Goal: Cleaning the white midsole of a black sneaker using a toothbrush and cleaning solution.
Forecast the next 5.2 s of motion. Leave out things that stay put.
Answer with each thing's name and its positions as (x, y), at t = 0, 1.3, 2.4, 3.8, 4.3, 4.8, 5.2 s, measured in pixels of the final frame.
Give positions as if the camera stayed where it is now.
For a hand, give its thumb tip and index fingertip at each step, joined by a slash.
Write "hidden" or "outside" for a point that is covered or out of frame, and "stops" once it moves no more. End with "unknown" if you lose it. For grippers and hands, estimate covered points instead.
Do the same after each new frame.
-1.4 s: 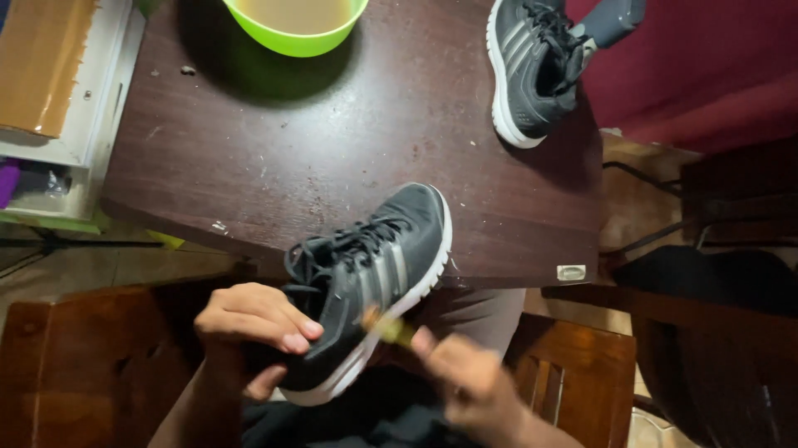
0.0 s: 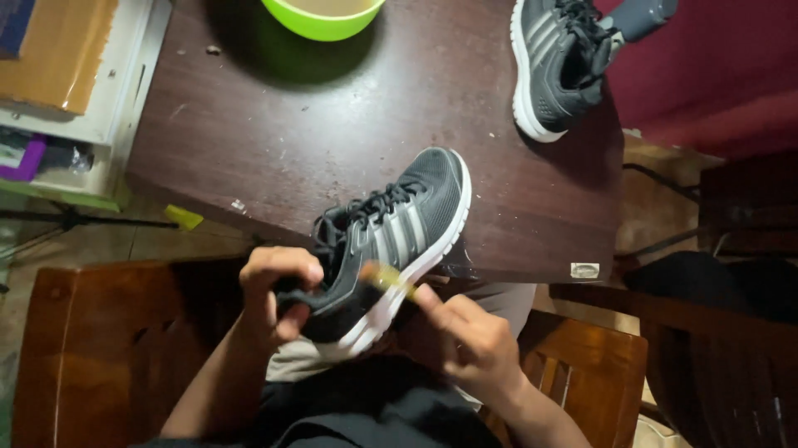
black sneaker with white midsole: (384, 249) (415, 265) (421, 265) (412, 250) (426, 271) (434, 239) (423, 233)
yellow toothbrush with orange tip: (399, 286) (427, 329) (427, 306) (445, 289) (534, 238) (498, 253) (494, 250)
left hand: (305, 305)/(316, 277) (306, 323)/(334, 241) (316, 322)/(380, 274) (297, 278)/(334, 230) (374, 374)/(398, 303) (408, 336)/(410, 313) (356, 244)/(355, 204)
right hand: (459, 338)/(423, 292) (475, 382)/(451, 346) (481, 367)/(448, 324) (494, 344)/(468, 306) (544, 286)/(543, 257) (500, 290)/(507, 259) (494, 288)/(503, 258)

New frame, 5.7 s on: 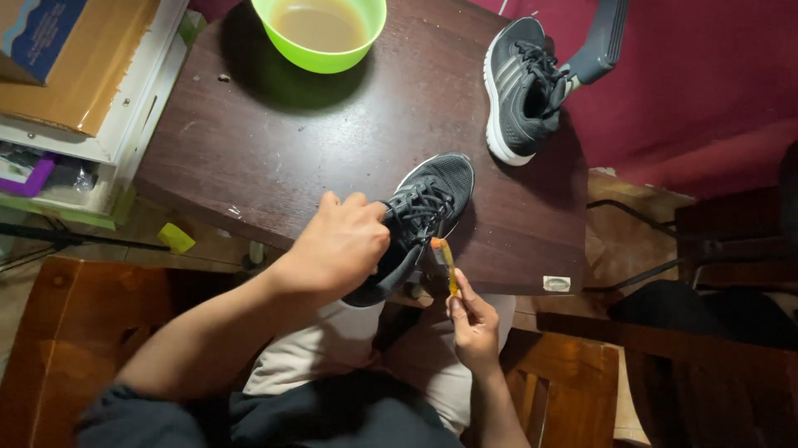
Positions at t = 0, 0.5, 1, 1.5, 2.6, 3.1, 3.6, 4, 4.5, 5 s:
black sneaker with white midsole: (410, 224) (412, 227) (425, 236) (423, 237) (429, 254) (419, 245) (418, 248) (419, 249) (405, 235) (392, 214)
yellow toothbrush with orange tip: (449, 268) (463, 266) (513, 266) (446, 281) (480, 231) (467, 218) (442, 241) (490, 191) (450, 201) (465, 170)
left hand: (370, 262)/(368, 255) (368, 282)/(323, 226) (355, 287)/(375, 283) (355, 280)/(375, 284) (391, 306)/(381, 283) (358, 291)/(370, 298) (359, 294)/(367, 308) (369, 298)/(374, 306) (325, 295)/(347, 293) (365, 289)/(334, 257)
right hand: (454, 303)/(459, 273) (464, 300)/(471, 271) (509, 308)/(523, 275) (469, 352)/(467, 295) (495, 288)/(489, 236) (512, 281)/(472, 230) (501, 296)/(451, 246) (520, 245)/(501, 199) (493, 266)/(468, 213) (484, 216)/(481, 183)

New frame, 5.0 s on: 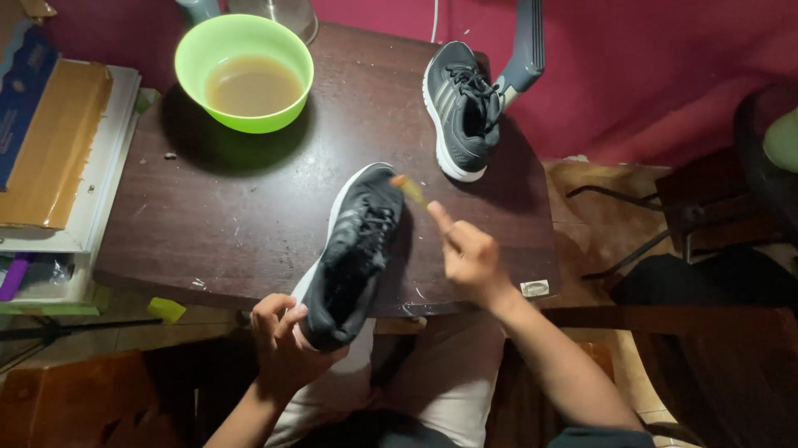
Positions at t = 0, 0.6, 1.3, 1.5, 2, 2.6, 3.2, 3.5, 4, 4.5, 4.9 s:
black sneaker with white midsole: (352, 255) (346, 252) (326, 247) (322, 242) (311, 238) (317, 206) stops
yellow toothbrush with orange tip: (418, 197) (397, 209) (408, 206) (419, 204) (392, 214) (375, 234) (377, 217) (396, 200) (379, 213) (343, 230) (373, 217)
left hand: (343, 333)/(302, 309) (341, 326)/(291, 299) (324, 316)/(256, 280) (320, 316)/(256, 277) (298, 308)/(235, 262) (286, 250)/(238, 210) (284, 244)/(242, 208) stops
right hand: (447, 236)/(434, 207) (448, 250)/(412, 211) (456, 260)/(427, 211) (446, 248)/(433, 210) (429, 260)/(406, 220) (392, 276)/(383, 268) (399, 251)/(391, 225) (412, 239)/(405, 216) (390, 247)/(385, 225) (364, 264)/(354, 238) (391, 249)/(383, 226)

